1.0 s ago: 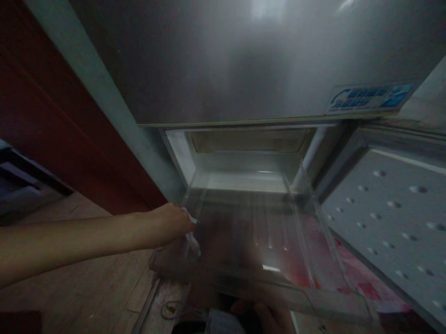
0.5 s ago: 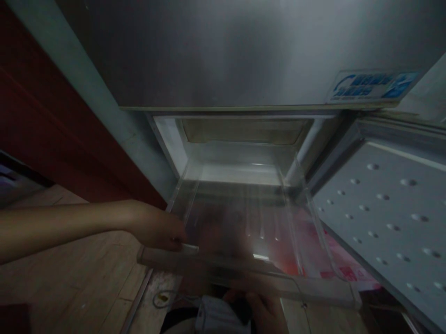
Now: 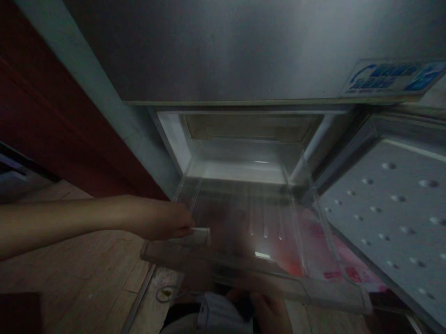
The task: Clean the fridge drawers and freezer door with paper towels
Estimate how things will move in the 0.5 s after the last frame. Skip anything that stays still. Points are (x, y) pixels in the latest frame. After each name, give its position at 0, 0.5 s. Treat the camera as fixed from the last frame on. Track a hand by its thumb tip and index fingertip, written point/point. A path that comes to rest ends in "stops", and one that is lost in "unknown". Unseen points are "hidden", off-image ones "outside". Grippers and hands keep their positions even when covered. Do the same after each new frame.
white paper towel: (198, 235) (220, 243)
left hand: (191, 230)/(181, 243) (217, 244)/(204, 261)

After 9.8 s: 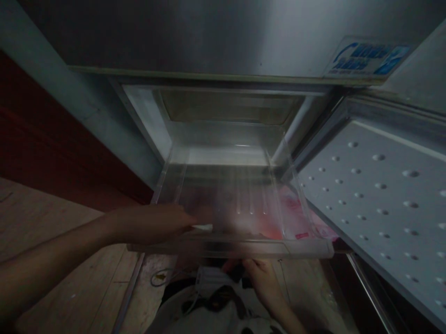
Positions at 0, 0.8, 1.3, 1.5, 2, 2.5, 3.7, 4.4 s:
white paper towel: (202, 227) (244, 227) (215, 226) (253, 230) (252, 230) (202, 225) (225, 227) (252, 226)
left hand: (193, 230)/(194, 241) (234, 229)/(236, 236) (213, 231)/(215, 241) (241, 236)/(241, 243) (242, 236)/(244, 241) (188, 228)/(195, 235) (213, 232)/(217, 242) (237, 223)/(241, 227)

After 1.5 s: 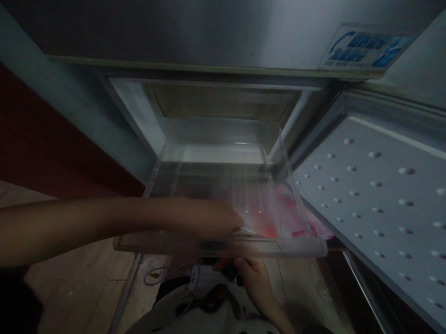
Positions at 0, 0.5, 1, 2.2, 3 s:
white paper towel: (245, 230) (244, 229) (193, 225) (217, 227) (245, 225)
left hand: (233, 235)/(233, 244) (234, 236)/(237, 241) (179, 228)/(186, 235) (204, 232)/(208, 242) (229, 223)/(234, 227)

